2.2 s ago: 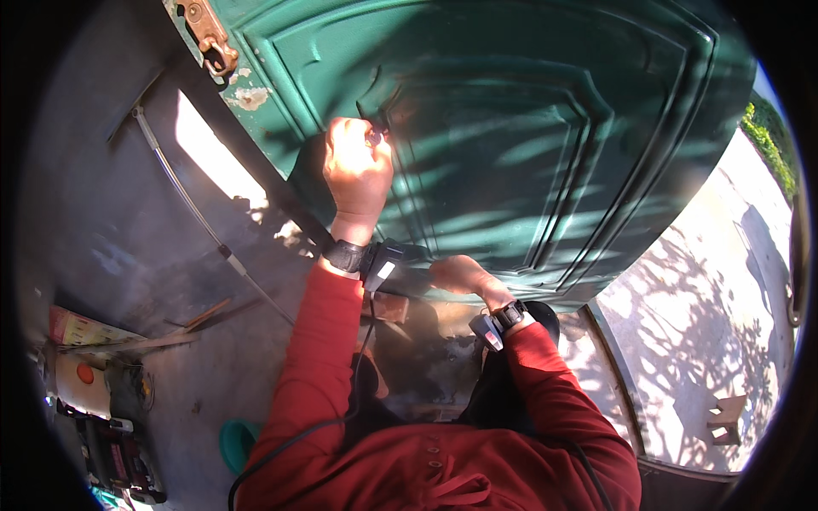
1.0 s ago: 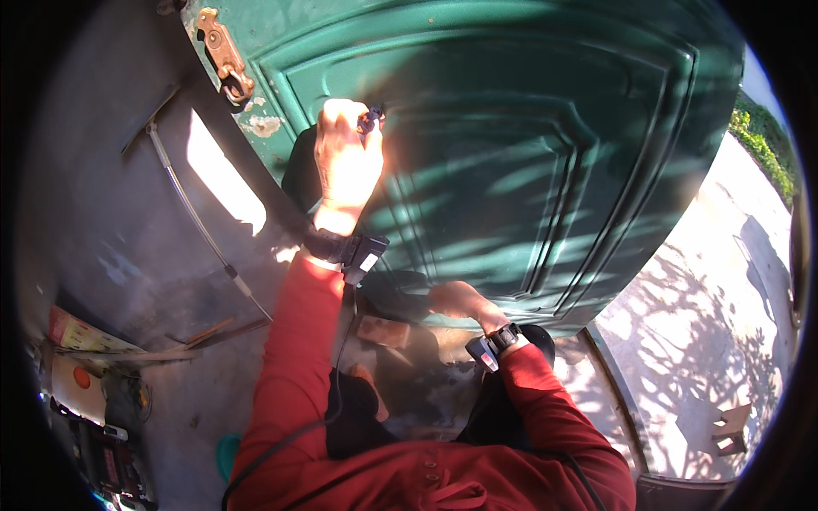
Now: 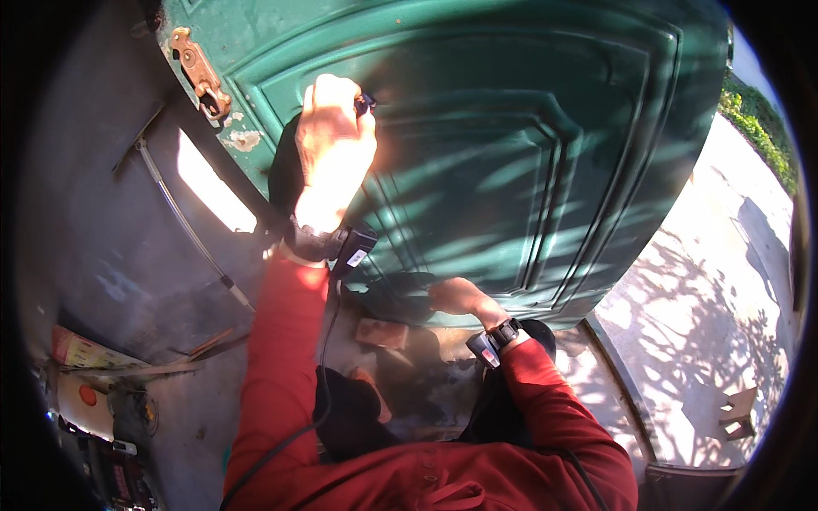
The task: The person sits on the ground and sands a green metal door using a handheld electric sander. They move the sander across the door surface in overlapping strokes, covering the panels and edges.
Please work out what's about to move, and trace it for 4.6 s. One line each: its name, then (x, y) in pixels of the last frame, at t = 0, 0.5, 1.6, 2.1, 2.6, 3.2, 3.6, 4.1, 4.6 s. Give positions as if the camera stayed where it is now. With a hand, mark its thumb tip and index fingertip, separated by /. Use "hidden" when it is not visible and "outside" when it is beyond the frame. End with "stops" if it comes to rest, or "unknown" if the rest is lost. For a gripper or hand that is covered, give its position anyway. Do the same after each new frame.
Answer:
dark bunched-up cloth: (363, 103) (445, 180) hidden hidden hidden hidden (442, 134) (479, 136) hidden
left hand: (368, 102)/(361, 94) (439, 184)/(447, 171) (487, 201)/(499, 191) (501, 193)/(514, 182) (519, 181)/(534, 172) (526, 202)/(542, 193) (445, 132)/(451, 118) (469, 139)/(481, 120) (533, 124)/(552, 106)
right hand: (431, 307)/(438, 303) (434, 308)/(436, 299) (435, 310)/(434, 303) (437, 313)/(434, 308) (441, 311)/(438, 305) (445, 309)/(444, 309) stops

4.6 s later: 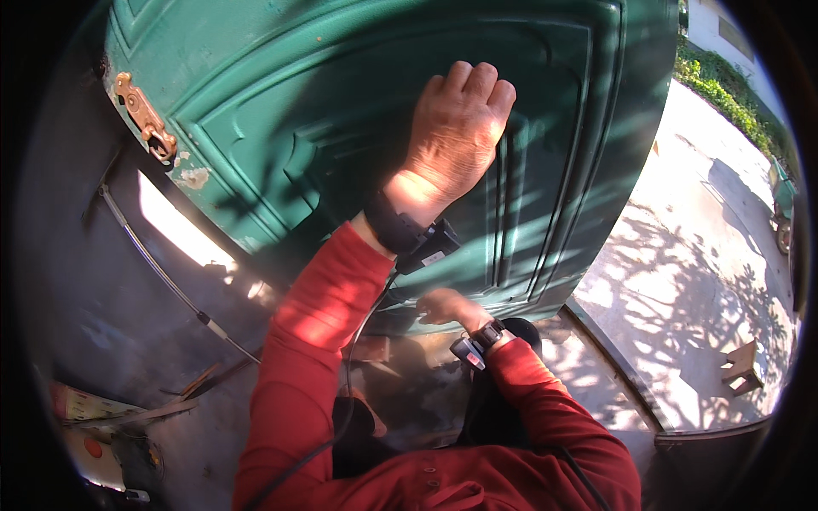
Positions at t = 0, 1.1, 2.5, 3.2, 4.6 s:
dark bunched-up cloth: hidden (332, 110) (467, 120) hidden (499, 132)
left hand: (472, 121)/(488, 99) (337, 107)/(332, 94) (455, 124)/(467, 109) (455, 125)/(469, 106) (482, 141)/(505, 128)

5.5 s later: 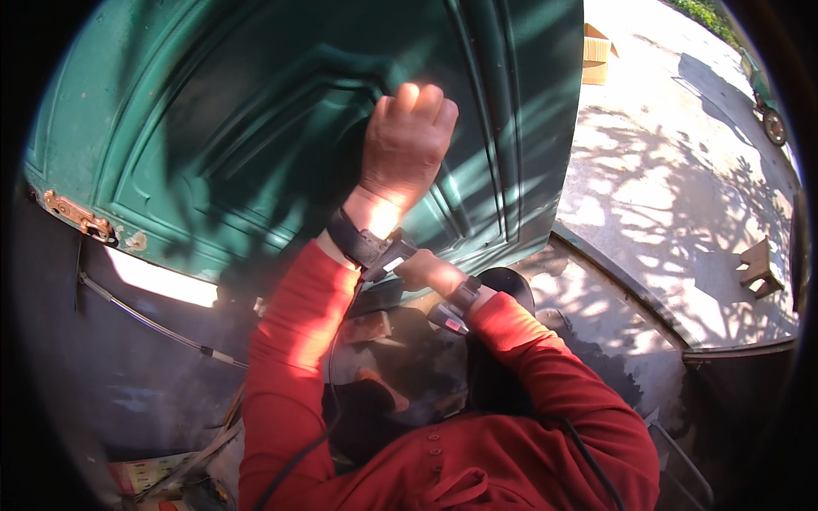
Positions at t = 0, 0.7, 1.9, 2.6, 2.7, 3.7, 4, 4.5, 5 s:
dark bunched-up cloth: hidden hidden (434, 0) (404, 42) (396, 42) outside outside (184, 67) (348, 82)
left hand: (427, 127)/(437, 116) (440, 133)/(448, 126) (420, 11)/outside (381, 38)/(397, 6) (382, 50)/(399, 18) outside outside (187, 72)/(173, 56) outside
right hand: (405, 284)/(402, 278) (407, 282)/(406, 276) (415, 279)/(412, 277) (416, 281)/(415, 270) (417, 280)/(416, 270) (416, 281)/(416, 272) (418, 280)/(415, 270) (416, 282)/(414, 272) (423, 288)/(419, 277)

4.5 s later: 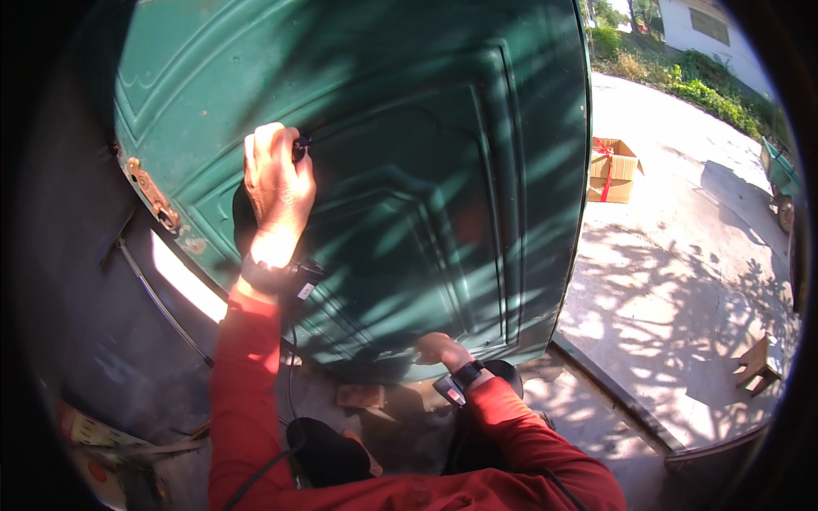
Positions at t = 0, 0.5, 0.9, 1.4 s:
dark bunched-up cloth: (299, 146) (405, 200) (476, 240) (435, 292)
left hand: (299, 149)/(294, 135) (480, 131)/(494, 128) (475, 246)/(479, 237) (429, 266)/(451, 263)
right hand: (418, 362)/(418, 354) (423, 369)/(422, 360) (440, 351)/(440, 332) (435, 320)/(448, 284)

